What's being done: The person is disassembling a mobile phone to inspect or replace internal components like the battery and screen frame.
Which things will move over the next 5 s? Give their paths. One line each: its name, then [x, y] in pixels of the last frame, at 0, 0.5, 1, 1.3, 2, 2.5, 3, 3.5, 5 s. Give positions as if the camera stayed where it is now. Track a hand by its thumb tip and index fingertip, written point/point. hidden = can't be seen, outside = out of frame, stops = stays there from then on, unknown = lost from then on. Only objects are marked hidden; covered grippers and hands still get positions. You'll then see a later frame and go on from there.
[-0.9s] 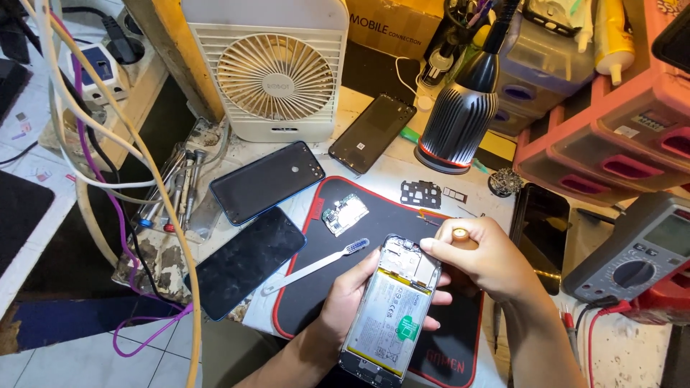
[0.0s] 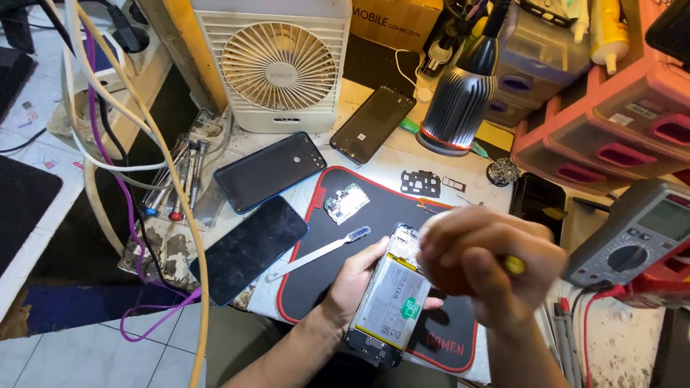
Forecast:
opened phone with exposed battery: [391, 299] [389, 303] [389, 302] [388, 306] [388, 295] [392, 285] [396, 285] [395, 284] [390, 285]
brown rubber air blower bulb: [451, 272] [400, 257] [425, 244] [409, 260] [424, 273] [368, 330] [364, 349] [416, 344] [549, 334]
yellow-capped precision screwdriver: [511, 264] [431, 241] [477, 227] [449, 241] [475, 261] [390, 312] [404, 331] [478, 328] hidden
left hand: [391, 234]/[437, 244] [402, 243]/[426, 246] [388, 234]/[438, 247] [396, 239]/[427, 252] [396, 237]/[424, 239] [394, 241]/[422, 242] [393, 236]/[408, 232] [400, 236]/[414, 232] [387, 236]/[395, 227]
right hand: [473, 252]/[445, 265] [397, 233]/[390, 253] [445, 222]/[438, 243] [411, 227]/[410, 256] [440, 250]/[419, 259] [351, 314]/[366, 333] [368, 327]/[369, 344] [444, 320]/[425, 331] [572, 303]/[534, 304]

